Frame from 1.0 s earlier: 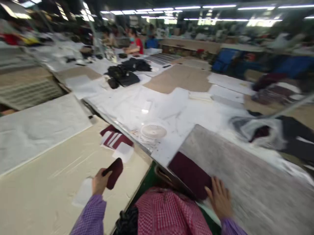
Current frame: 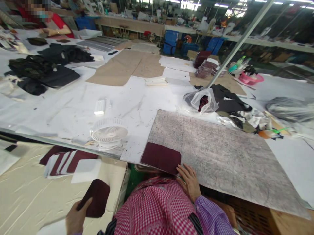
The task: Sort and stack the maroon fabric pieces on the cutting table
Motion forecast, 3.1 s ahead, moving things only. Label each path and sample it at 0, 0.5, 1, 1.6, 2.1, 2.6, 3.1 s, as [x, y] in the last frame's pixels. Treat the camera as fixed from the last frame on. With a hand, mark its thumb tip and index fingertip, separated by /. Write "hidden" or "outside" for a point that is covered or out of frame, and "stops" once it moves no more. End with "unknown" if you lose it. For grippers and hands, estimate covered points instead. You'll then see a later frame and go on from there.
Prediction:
maroon fabric piece with rounded corners: [96, 198] [100, 198] [101, 199] [102, 195] [131, 165] [121, 168] [110, 172]
left hand: [92, 198]/[87, 201] [95, 197]/[91, 199] [97, 198]/[93, 198] [101, 193]/[99, 190] [114, 162]/[117, 153] [110, 163]/[111, 148] [93, 170]/[99, 151]
right hand: [179, 177]/[177, 168] [177, 174]/[179, 167] [178, 172]/[177, 167] [171, 170]/[170, 168] [138, 159]/[136, 158] [129, 151]/[130, 150] [124, 151]/[124, 141]

